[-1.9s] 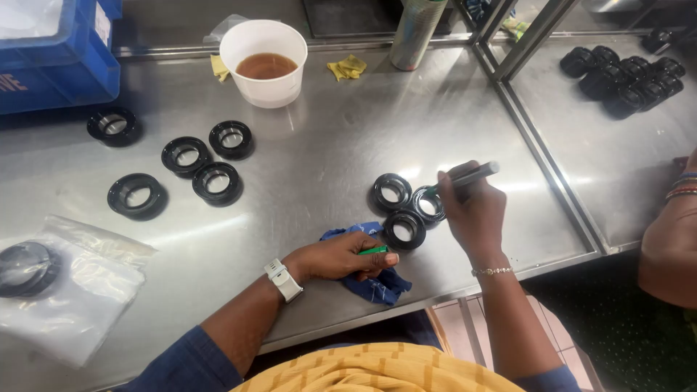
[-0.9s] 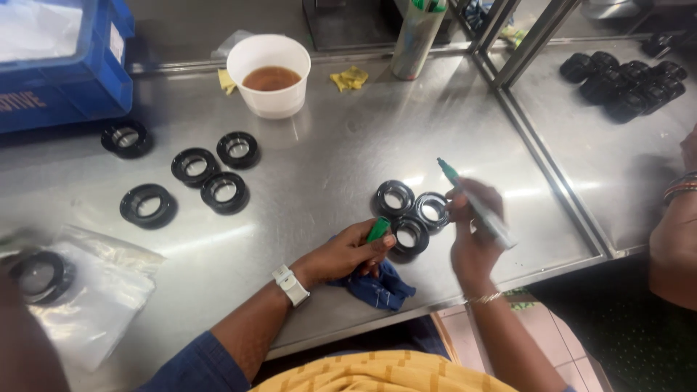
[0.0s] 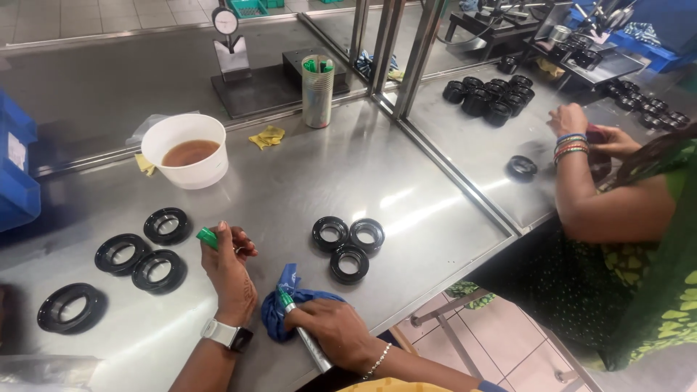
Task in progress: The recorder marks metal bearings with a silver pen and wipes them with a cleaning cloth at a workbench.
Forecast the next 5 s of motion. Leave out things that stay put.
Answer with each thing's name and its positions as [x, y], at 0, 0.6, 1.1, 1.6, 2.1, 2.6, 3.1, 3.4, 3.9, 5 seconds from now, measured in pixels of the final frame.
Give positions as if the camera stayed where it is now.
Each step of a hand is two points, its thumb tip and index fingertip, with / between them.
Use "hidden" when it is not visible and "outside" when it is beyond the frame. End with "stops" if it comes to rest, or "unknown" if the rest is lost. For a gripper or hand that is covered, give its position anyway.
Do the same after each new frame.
silver marker pen: [304, 332] [502, 159] [493, 167] [368, 214] [369, 179] [347, 186] [423, 161] [478, 166] [465, 161] [386, 188]
green pen cap: [207, 237] [232, 238] [240, 239] [244, 240] [254, 241] [256, 243] [255, 241] [259, 242] stops
black metal bearing: [522, 168] [499, 175] [488, 179] [352, 205] [348, 212] stops
black metal bearing: hidden hidden hidden hidden hidden hidden [469, 172] [463, 168] [453, 163] [383, 217]
left hand: [221, 225]/[227, 230] [247, 230]/[251, 238] [257, 234]/[261, 243] [260, 232]/[264, 244] [268, 235]/[268, 248] [272, 236]/[271, 247] [275, 237]/[271, 247] [276, 239]/[272, 250] stops
right hand: [303, 329]/[293, 325] [493, 164]/[493, 156] [483, 182]/[488, 168] [370, 217]/[361, 206] [352, 185]/[353, 185] [332, 193]/[341, 193] [420, 163]/[415, 151] [464, 176]/[474, 166] [450, 172]/[459, 157] [369, 189]/[375, 194]

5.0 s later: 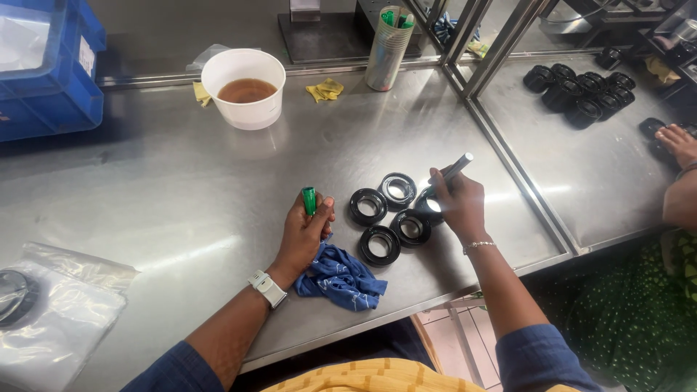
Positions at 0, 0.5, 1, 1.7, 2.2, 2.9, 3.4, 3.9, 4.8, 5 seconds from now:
silver marker pen: [448, 174] [450, 194] [393, 219] [491, 203] stops
green pen cap: [309, 200] [341, 217] [355, 225] [479, 181] [486, 181] stops
small yellow cloth: [325, 89] [325, 89] [325, 89] [325, 89] [325, 89] [325, 89] [325, 89] [306, 84] [254, 36] [238, 80]
black metal bearing: [367, 206] [367, 206] [367, 206] [367, 206] [367, 206] [367, 206] [281, 201] stops
black metal bearing: [411, 226] [411, 226] [411, 226] [411, 226] [411, 226] [386, 225] [336, 215] stops
black metal bearing: [379, 245] [379, 245] [379, 245] [379, 245] [379, 245] [363, 252] [320, 251] stops
black metal bearing: [397, 191] [397, 191] [397, 191] [397, 191] [397, 191] [372, 178] [266, 171] stops
black metal bearing: [431, 205] [431, 205] [431, 205] [431, 205] [431, 205] [410, 194] [309, 176] stops
left hand: [330, 201]/[323, 211] [350, 221]/[345, 219] [361, 236]/[353, 225] [373, 248]/[361, 200] [373, 261]/[346, 261] [357, 241]/[338, 242] [295, 198]/[255, 157] [295, 198]/[261, 158] [287, 221]/[254, 178] [290, 228]/[256, 181]
right hand: [431, 171]/[435, 177] [425, 186]/[422, 191] [362, 220]/[368, 217] [481, 202]/[485, 185] [483, 210]/[475, 192] [356, 245]/[367, 188] [317, 121]/[321, 104] [305, 88]/[321, 75] [254, 45]/[261, 27] [246, 82]/[237, 69]

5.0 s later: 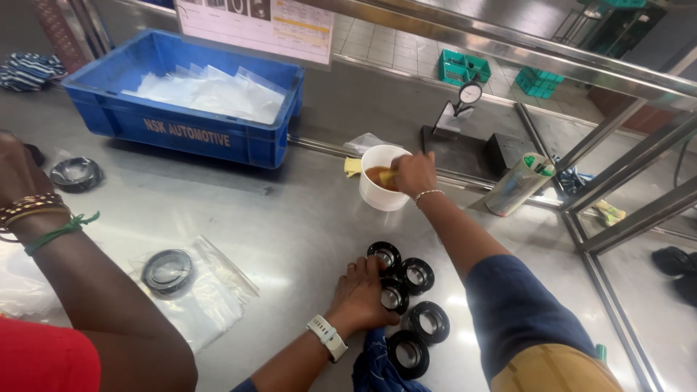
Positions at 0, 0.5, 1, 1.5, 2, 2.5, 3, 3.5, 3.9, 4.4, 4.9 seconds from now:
small yellow cloth: [388, 176] [384, 173] [374, 175] [436, 228] [441, 298] [445, 317] [447, 303] [469, 315] [444, 315] [452, 331] [439, 328]
black metal bearing: [392, 296] [393, 297] [393, 298] [392, 256] [432, 304] [449, 328] [354, 272] [211, 216] stops
black metal bearing: [383, 257] [383, 257] [383, 257] [383, 257] [383, 257] [383, 257] [383, 257] [385, 273] [414, 304] [446, 340] [442, 339]
left hand: [395, 323]/[379, 266] [400, 318]/[383, 267] [402, 319]/[385, 263] [404, 270]/[388, 241] [437, 311]/[418, 281] [444, 358]/[465, 310] [373, 284]/[351, 256] [391, 305]/[392, 251] [415, 337]/[430, 286] [429, 368]/[461, 328] [450, 372]/[460, 316]
right hand: [394, 180]/[392, 169] [385, 176]/[392, 172] [375, 193]/[376, 171] [439, 221]/[436, 221] [445, 293]/[444, 275] [457, 308]/[450, 285] [462, 300]/[458, 280] [493, 322]/[485, 304] [457, 321]/[465, 295] [456, 327]/[457, 295] [449, 332]/[449, 299]

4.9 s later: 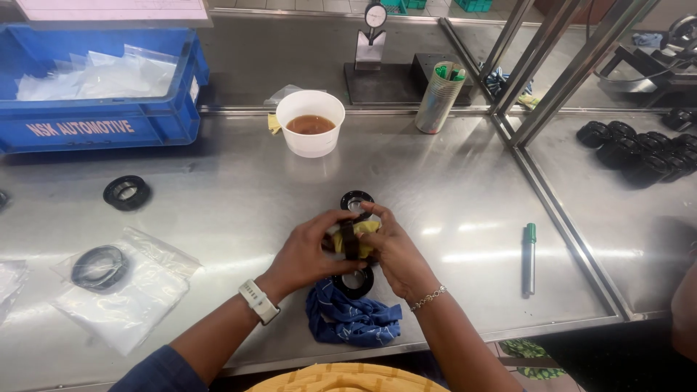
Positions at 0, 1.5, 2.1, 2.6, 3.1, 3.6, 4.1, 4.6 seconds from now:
small yellow cloth: [362, 235] [361, 226] [351, 230] [356, 225] [343, 243] [356, 231] [353, 231] [357, 269]
black metal bearing: [370, 244] [370, 244] [370, 244] [370, 244] [323, 220] [327, 232] [329, 240] [236, 213]
black metal bearing: [347, 238] [139, 204] stops
black metal bearing: [356, 204] [342, 230] [319, 245] [241, 222] [153, 218] stops
left hand: [362, 265]/[360, 215] [346, 227]/[344, 208] [349, 272]/[341, 213] [294, 224]/[269, 198] [319, 246]/[299, 196] [333, 262]/[338, 217] [343, 241]/[335, 220] [282, 225]/[259, 191]
right hand: [365, 234]/[365, 207] [356, 224]/[363, 197] [355, 224]/[353, 198] [359, 222]/[366, 208] [346, 234]/[333, 228] [356, 231]/[354, 213] [355, 228]/[354, 204] [367, 258]/[352, 255]

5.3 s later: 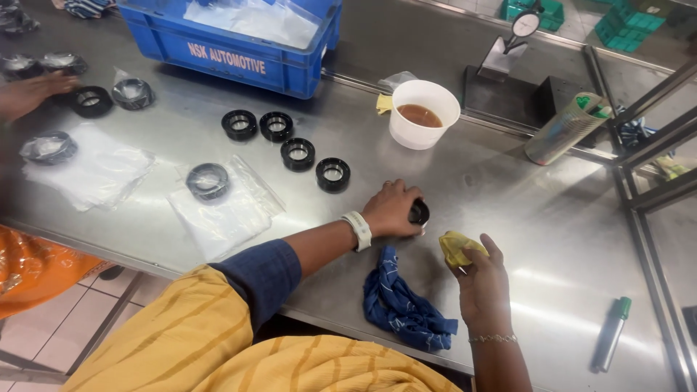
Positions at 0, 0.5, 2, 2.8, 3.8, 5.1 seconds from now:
blue patterned cloth: [403, 308] [403, 308] [403, 308] [421, 320] [481, 258] [441, 205]
small yellow cloth: [460, 250] [458, 244] [464, 256] [472, 203] [487, 156] [487, 156]
black metal bearing: [416, 212] [442, 241] [359, 177] [285, 140] stops
left hand: [419, 233]/[420, 197] [440, 290]/[461, 216] [371, 192]/[364, 163] [405, 340]/[420, 300] [453, 224]/[447, 215] [439, 208]/[454, 207]
right hand: [470, 250]/[481, 235] [464, 243]/[467, 221] [468, 260]/[481, 230] [484, 199]/[493, 185] [474, 248]/[468, 253] [477, 182]/[469, 169]

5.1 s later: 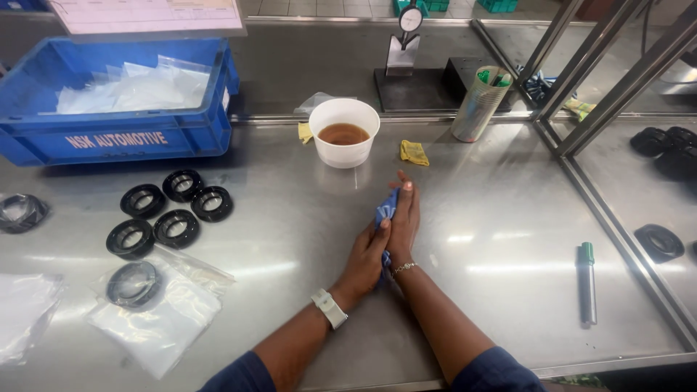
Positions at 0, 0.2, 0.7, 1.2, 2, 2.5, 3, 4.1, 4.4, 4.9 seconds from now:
blue patterned cloth: [386, 218] [358, 193] [397, 232] [334, 218] [317, 205] [381, 214] [386, 203] [363, 211] [362, 211] [362, 219]
left hand: [385, 223]/[399, 214] [356, 210]/[368, 199] [391, 241]/[403, 233] [315, 201]/[342, 211] [284, 199]/[319, 188] [356, 205]/[375, 221] [399, 234]/[394, 214] [357, 212]/[369, 207] [380, 230]/[367, 204] [367, 219]/[340, 191]
right hand: [410, 184]/[400, 172] [369, 208]/[376, 181] [408, 189]/[411, 169] [325, 235]/[322, 201] [343, 217]/[323, 199] [384, 186]/[345, 182] [410, 191]/[380, 170] [370, 210]/[367, 223] [373, 211]/[361, 217] [371, 215]/[365, 211]

